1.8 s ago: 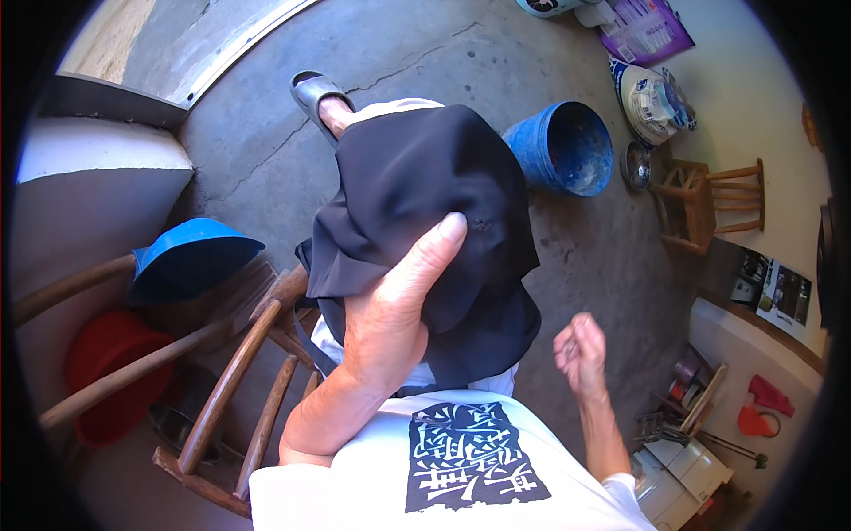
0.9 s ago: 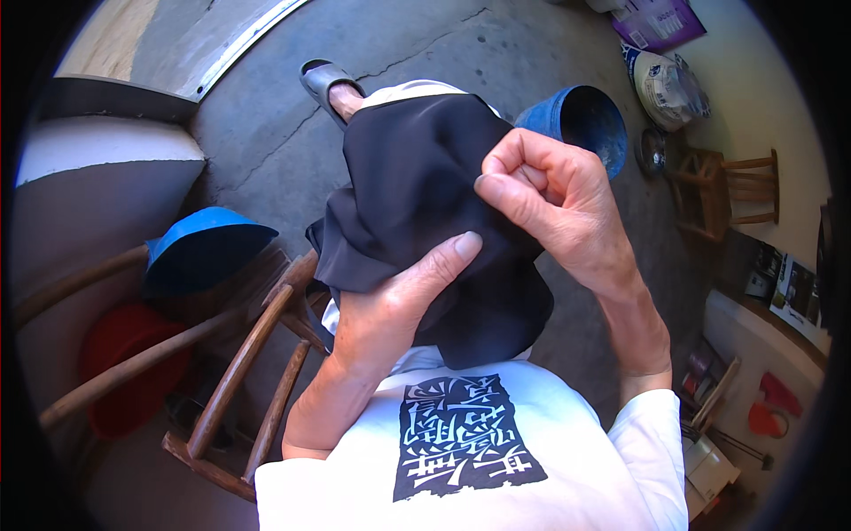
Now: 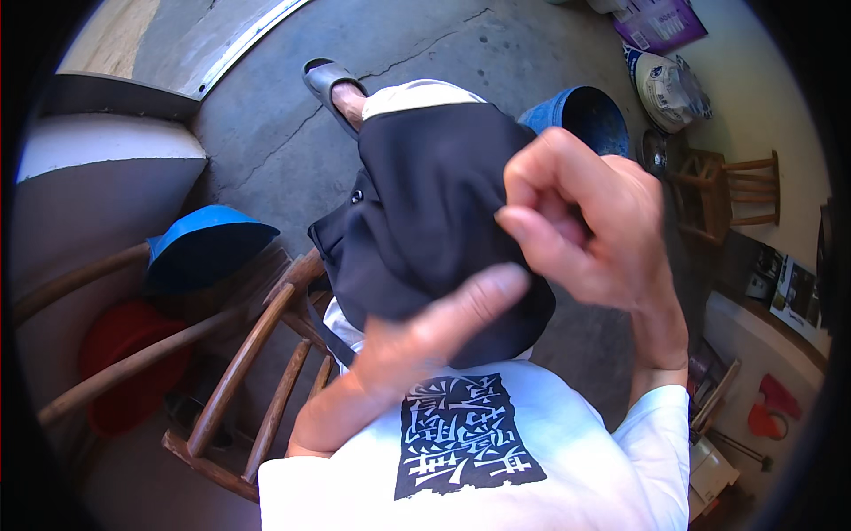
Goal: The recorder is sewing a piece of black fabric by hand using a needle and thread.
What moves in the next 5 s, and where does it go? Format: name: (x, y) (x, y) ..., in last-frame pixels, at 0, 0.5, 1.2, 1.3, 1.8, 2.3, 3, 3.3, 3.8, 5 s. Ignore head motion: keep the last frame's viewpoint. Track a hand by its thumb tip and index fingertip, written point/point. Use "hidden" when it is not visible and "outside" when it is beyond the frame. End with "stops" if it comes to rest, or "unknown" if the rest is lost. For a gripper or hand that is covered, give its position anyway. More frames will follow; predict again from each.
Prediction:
black fabric garment: (432, 226) (443, 224) (438, 223) (438, 221) (444, 221) (456, 216) (459, 214) stops
sewing needle with thread: hidden hidden hidden hidden hidden hidden hidden hidden (530, 235) (547, 251)
left hand: (509, 265)/(479, 192) (457, 205)/(455, 192) (444, 214)/(445, 196) (442, 207)/(448, 190) (461, 203)/(471, 191) (499, 212)/(500, 201) (500, 199)/(508, 195) (491, 211)/(504, 203) (503, 218)/(504, 205) (506, 227)/(507, 216)
right hand: (506, 222)/(530, 211) (548, 236)/(561, 215) (559, 137)/(544, 152) (560, 134)/(545, 153) (548, 212)/(552, 217) (527, 244)/(518, 214) (568, 255)/(554, 239) (580, 269)/(579, 261) (547, 253)/(546, 239) (553, 267)/(559, 251)

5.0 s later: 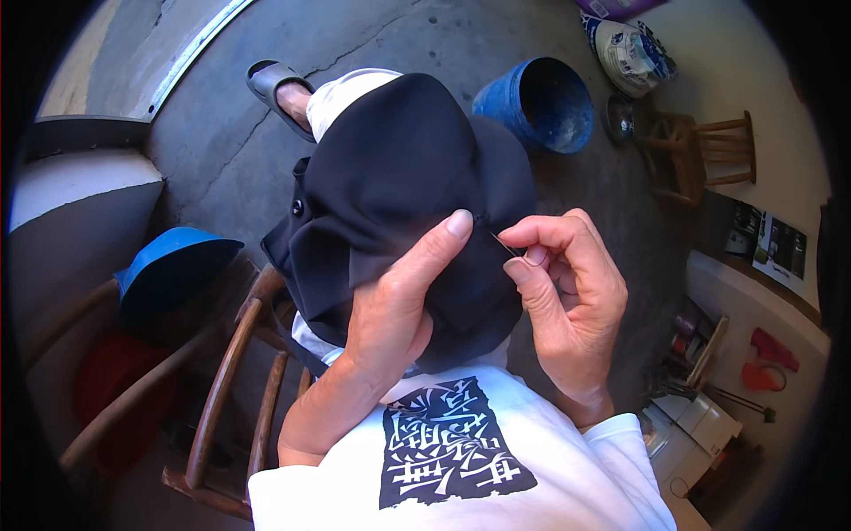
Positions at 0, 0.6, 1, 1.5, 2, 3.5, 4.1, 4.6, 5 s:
black fabric garment: (406, 210) (401, 210) (401, 210) (403, 207) (404, 206) (400, 220) (412, 230) (403, 210) (400, 205)
sewing needle with thread: (505, 246) (480, 231) (482, 227) (484, 228) (484, 226) (514, 294) (487, 264) (466, 241) (462, 239)
left hand: (456, 224)/(459, 209) (453, 225)/(442, 194) (451, 224)/(435, 192) (454, 221)/(450, 205) (453, 223)/(444, 203) (419, 229)/(431, 208) (408, 211)/(422, 188) (417, 211)/(437, 203) (412, 217)/(428, 211)
right hand: (514, 261)/(519, 245) (497, 241)/(497, 231) (500, 240)/(498, 227) (504, 243)/(503, 234) (502, 241)/(501, 235) (539, 314)/(560, 170) (705, 309)/(688, 295) (478, 265)/(468, 255) (476, 267)/(462, 250)

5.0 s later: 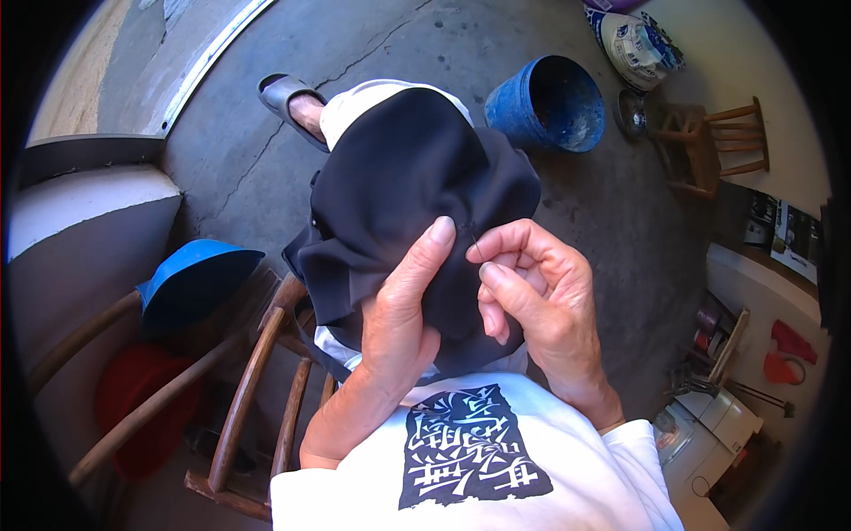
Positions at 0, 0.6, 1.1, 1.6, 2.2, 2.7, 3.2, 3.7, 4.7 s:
left hand: (427, 226)/(443, 219) (438, 229)/(437, 211) (450, 243)/(439, 221) (442, 242)/(456, 241) (451, 245)/(452, 233) (447, 230)/(471, 221) (453, 231)/(469, 221) (448, 234)/(464, 223) (457, 230)/(480, 224)
right hand: (491, 273)/(477, 256) (490, 269)/(476, 257) (491, 270)/(480, 257) (494, 267)/(480, 260) (498, 257)/(479, 256) (481, 266)/(477, 258) (487, 272)/(484, 253) stops

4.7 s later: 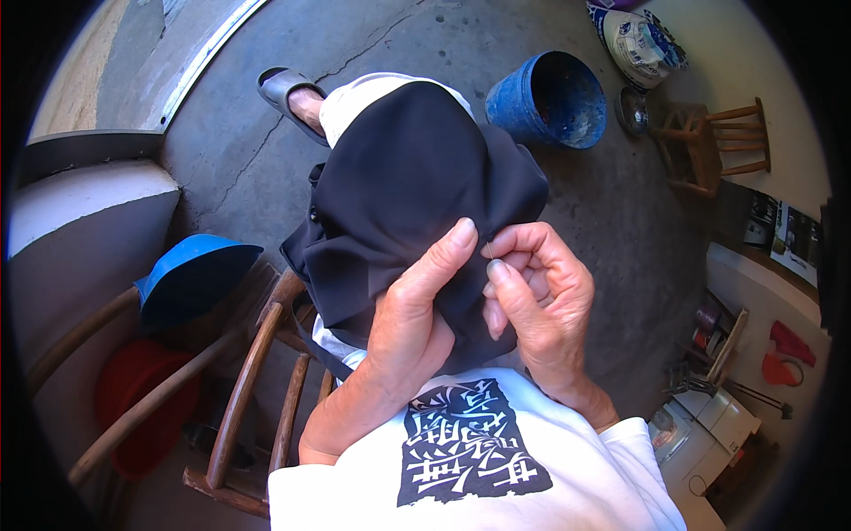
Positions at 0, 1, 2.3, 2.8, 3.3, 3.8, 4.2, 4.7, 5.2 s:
black fabric garment: (419, 216) (413, 218) (415, 216) (412, 218) (394, 216) (393, 219) (391, 218) (393, 225) (370, 238)
sewing needle with thread: hidden (482, 243) (482, 246) (475, 227) (448, 233) (433, 181) (422, 192) hidden hidden
left hand: (458, 227)/(482, 220) (451, 234)/(474, 228) (445, 237)/(475, 240) (447, 226)/(462, 217) (422, 198)/(393, 151) (399, 179)/(385, 138) (387, 171)/(377, 136) (398, 196)/(386, 150) (377, 201)/(367, 150)
right hand: (494, 270)/(493, 253) (493, 260)/(490, 254) (492, 260)/(489, 252) (490, 246)/(500, 241) (461, 201)/(468, 195) (462, 123)/(461, 138) (431, 157)/(429, 160) (607, 26)/(590, 34) (766, 81)/(768, 83)

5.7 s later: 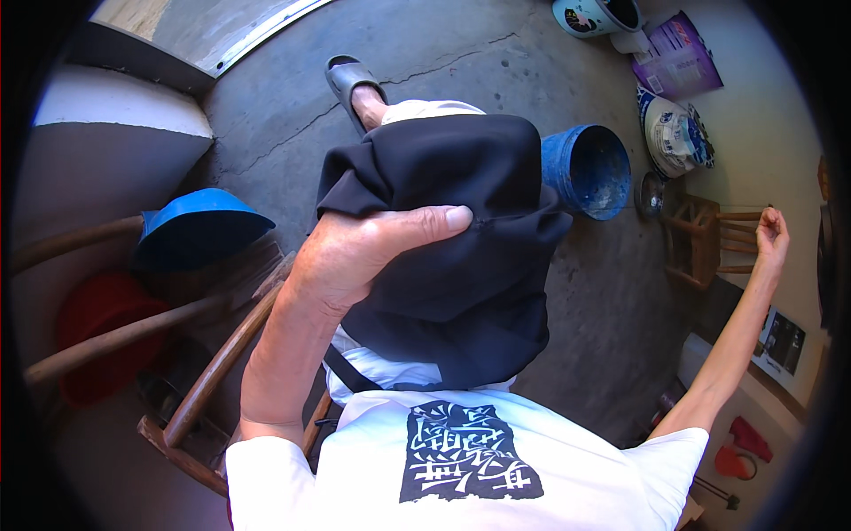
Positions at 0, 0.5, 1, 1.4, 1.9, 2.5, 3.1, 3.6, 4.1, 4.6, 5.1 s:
black fabric garment: (444, 248) (442, 250) (457, 247) (453, 233) (447, 228) (446, 229) (447, 232) (447, 241) (451, 226) stops
sewing needle with thread: hidden hidden hidden hidden hidden hidden hidden hidden (536, 163) (498, 195) (494, 200)
left hand: (471, 213)/(460, 166) (468, 220)/(454, 171) (486, 216)/(475, 158) (484, 194)/(473, 146) (481, 218)/(467, 163) (479, 218)/(467, 162) (477, 210)/(469, 173) (463, 203)/(453, 170) (472, 209)/(461, 171) stops
right hand: (775, 208)/(776, 213) (765, 201)/(764, 203) (564, 177)/(554, 185) (494, 172)/(504, 188) (495, 173)/(506, 182) (507, 192)/(525, 194) (498, 184)/(512, 201) (480, 182)/(496, 196) (544, 172)/(538, 180) (523, 200)/(523, 186) (516, 203)/(516, 187)

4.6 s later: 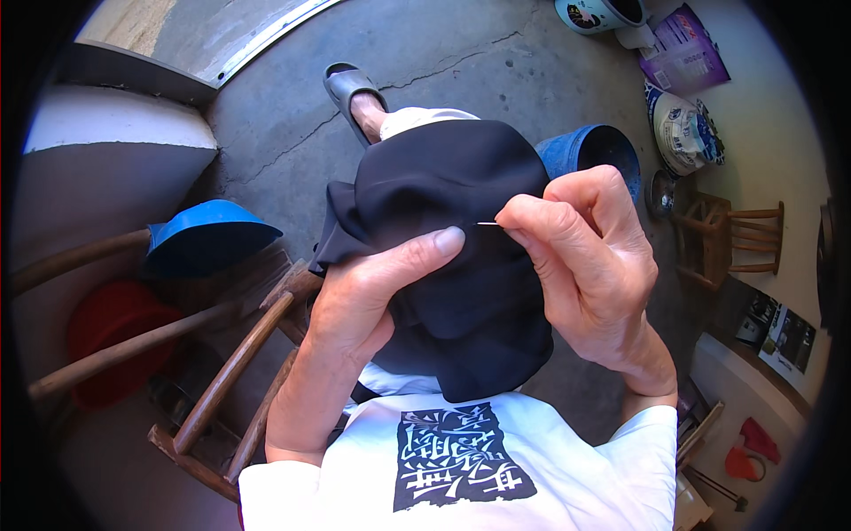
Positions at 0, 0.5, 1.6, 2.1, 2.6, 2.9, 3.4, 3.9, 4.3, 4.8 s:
sewing needle with thread: (489, 223) (485, 227) (493, 234) (497, 238) (497, 239) (499, 239) (499, 240) (498, 243) (498, 243) (474, 265)
left hand: (456, 238)/(448, 191) (459, 240)/(449, 196) (458, 241)/(452, 185) (468, 246)/(460, 183) (468, 244)/(459, 184) (468, 244)/(464, 189) (465, 240)/(464, 188) (468, 247)/(466, 191) (471, 248)/(466, 190) (466, 240)/(474, 211)
right hand: (518, 226)/(516, 214) (511, 229)/(509, 214) (508, 220)/(504, 213) (506, 223)/(500, 222) (508, 227)/(503, 224) (515, 230)/(507, 220) (511, 233)/(504, 217) (508, 234)/(503, 226) stops

